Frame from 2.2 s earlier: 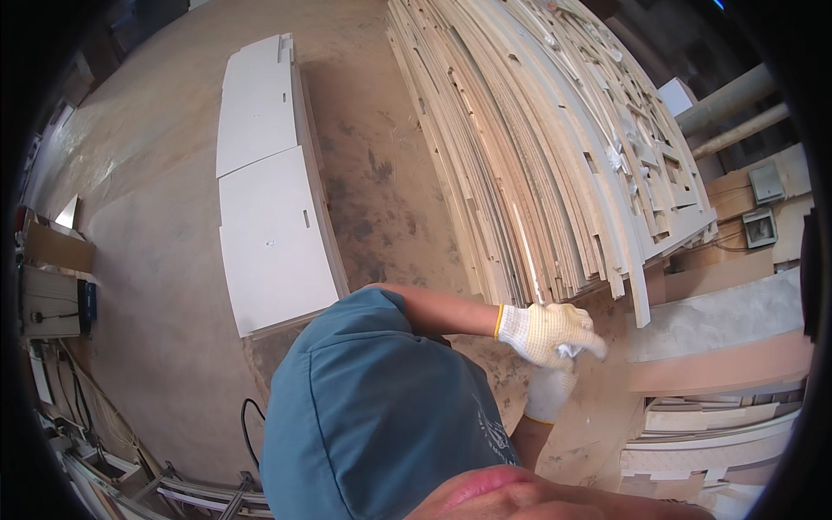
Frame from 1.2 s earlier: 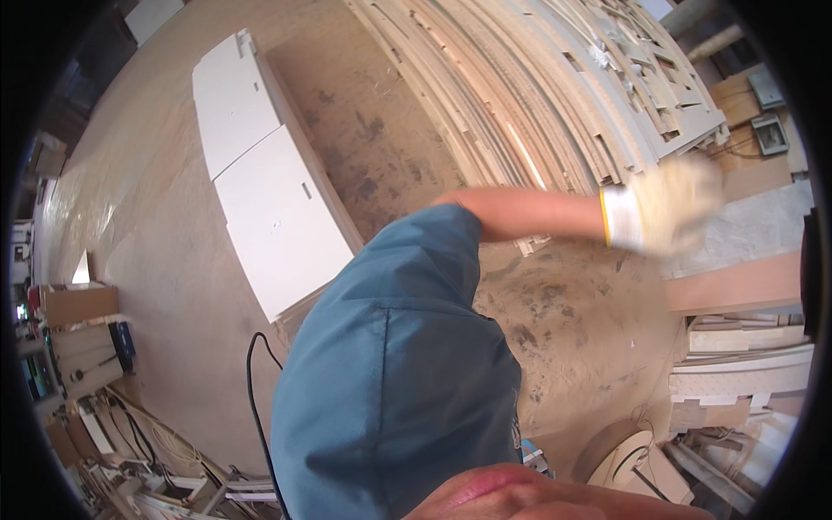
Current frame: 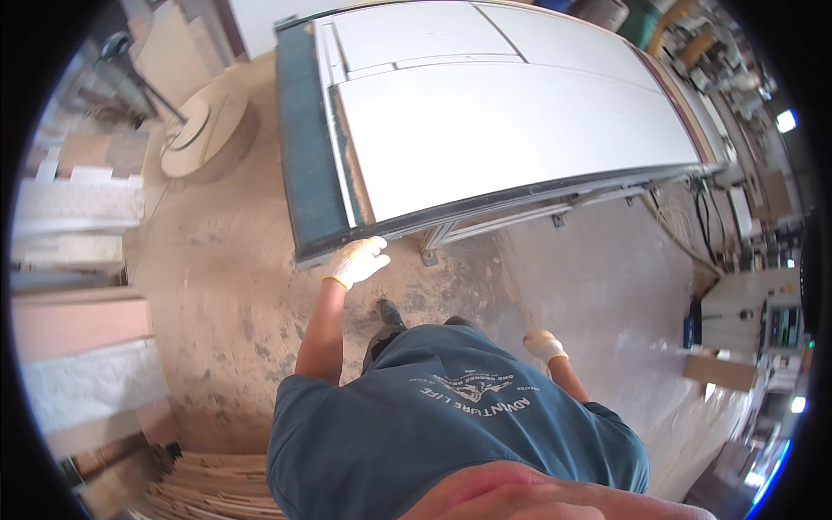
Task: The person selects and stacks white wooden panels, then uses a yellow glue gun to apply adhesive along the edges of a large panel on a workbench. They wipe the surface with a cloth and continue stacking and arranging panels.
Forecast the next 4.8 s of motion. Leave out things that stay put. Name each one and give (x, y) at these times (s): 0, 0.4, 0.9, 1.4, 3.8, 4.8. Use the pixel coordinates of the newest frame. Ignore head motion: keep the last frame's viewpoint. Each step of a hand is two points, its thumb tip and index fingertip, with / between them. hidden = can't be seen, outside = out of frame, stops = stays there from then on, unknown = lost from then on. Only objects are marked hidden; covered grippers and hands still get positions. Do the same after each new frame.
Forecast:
narrow white wooden strip with label: (333, 52) (333, 52) (333, 52) (330, 52) outside outside
narrow white wooden strip with label: (460, 58) (460, 58) (460, 58) (458, 68) outside outside
left hand: (385, 259)/(379, 244) (391, 208)/(382, 194) (368, 124)/(358, 124) (332, 89)/(318, 96) outside outside
right hand: (524, 341)/(523, 342) (512, 355)/(512, 356) (497, 121)/(494, 119) (476, 71)/(476, 65) outside outside

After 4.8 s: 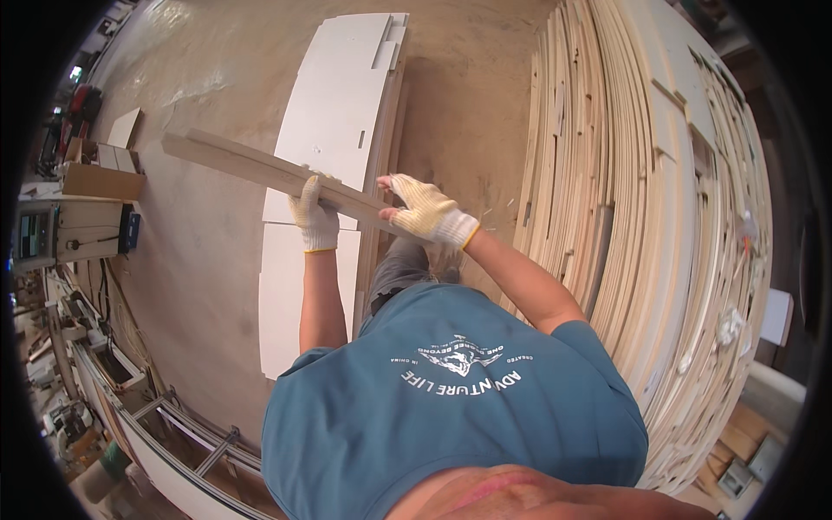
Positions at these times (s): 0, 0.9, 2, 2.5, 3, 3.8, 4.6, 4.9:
narrow white wooden strip with label: (318, 186) (390, 23) (380, 30) (372, 33) (372, 33) (362, 8) stops
narrow white wooden strip with label: (294, 183) (304, 55) (339, 60) (341, 62) (345, 64) (392, 37) (395, 47) (394, 46)
left hand: (317, 185)/(310, 173) (333, 64)/(316, 74) (370, 51)/(357, 65) (372, 51)/(361, 65) (373, 57)/(362, 69) (385, 67)/(377, 80) (418, 99)/(421, 105) (416, 101)/(419, 106)
right hand: (384, 214)/(384, 182) (394, 50)/(397, 52) (390, 61)/(397, 66) (385, 62)/(391, 65) (383, 63)/(392, 66) (387, 48)/(394, 48) (395, 55)/(399, 57) (392, 57)/(396, 60)

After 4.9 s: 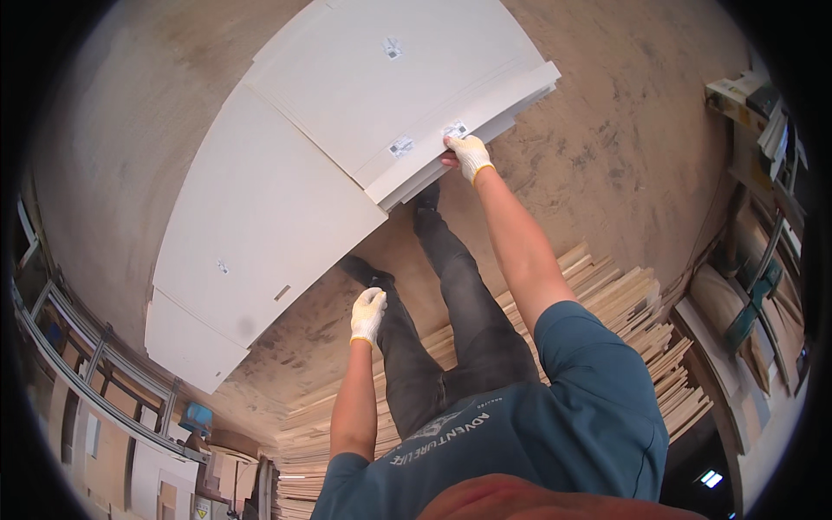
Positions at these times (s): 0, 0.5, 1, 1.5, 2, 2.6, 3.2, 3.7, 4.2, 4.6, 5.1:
narrow white wooden strip with label: (465, 126) (469, 113) outside outside outside outside (328, 14) (328, 14) (328, 14) hidden hidden
left hand: (383, 292)/(383, 290) (442, 136)/(422, 104) (344, 4)/outside outside outside (352, 14)/(328, 9) (265, 155)/(250, 150) (302, 386)/(302, 382) (292, 445)/(297, 434) unknown
right hand: (442, 137)/(443, 141) (421, 148)/(424, 142) (444, 176)/(444, 172) (434, 146)/(435, 156) (434, 137)/(438, 154) (435, 141)/(437, 156) (470, 197)/(472, 212) (468, 325)/(468, 323) (292, 414)/(294, 403) (269, 455)/(267, 445) (252, 461)/(251, 454)

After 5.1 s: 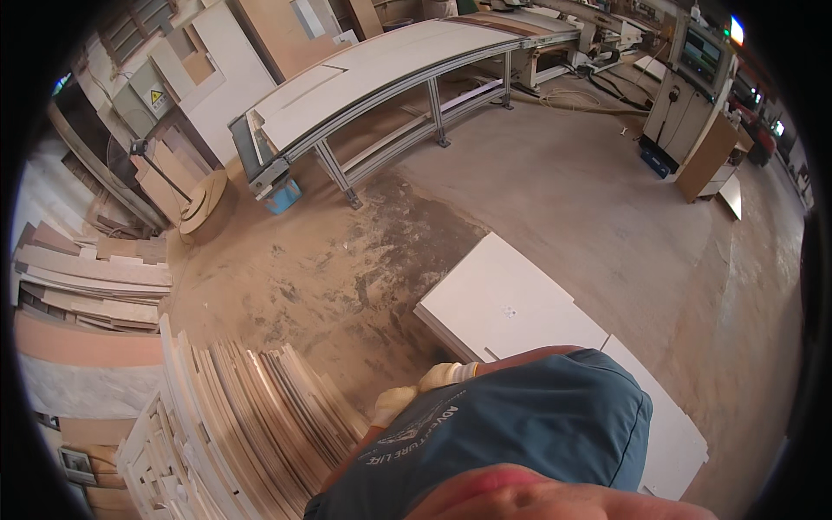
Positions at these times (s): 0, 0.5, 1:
right hand: (427, 400)/(425, 395) (438, 304)/(444, 305) (372, 243)/(383, 250)

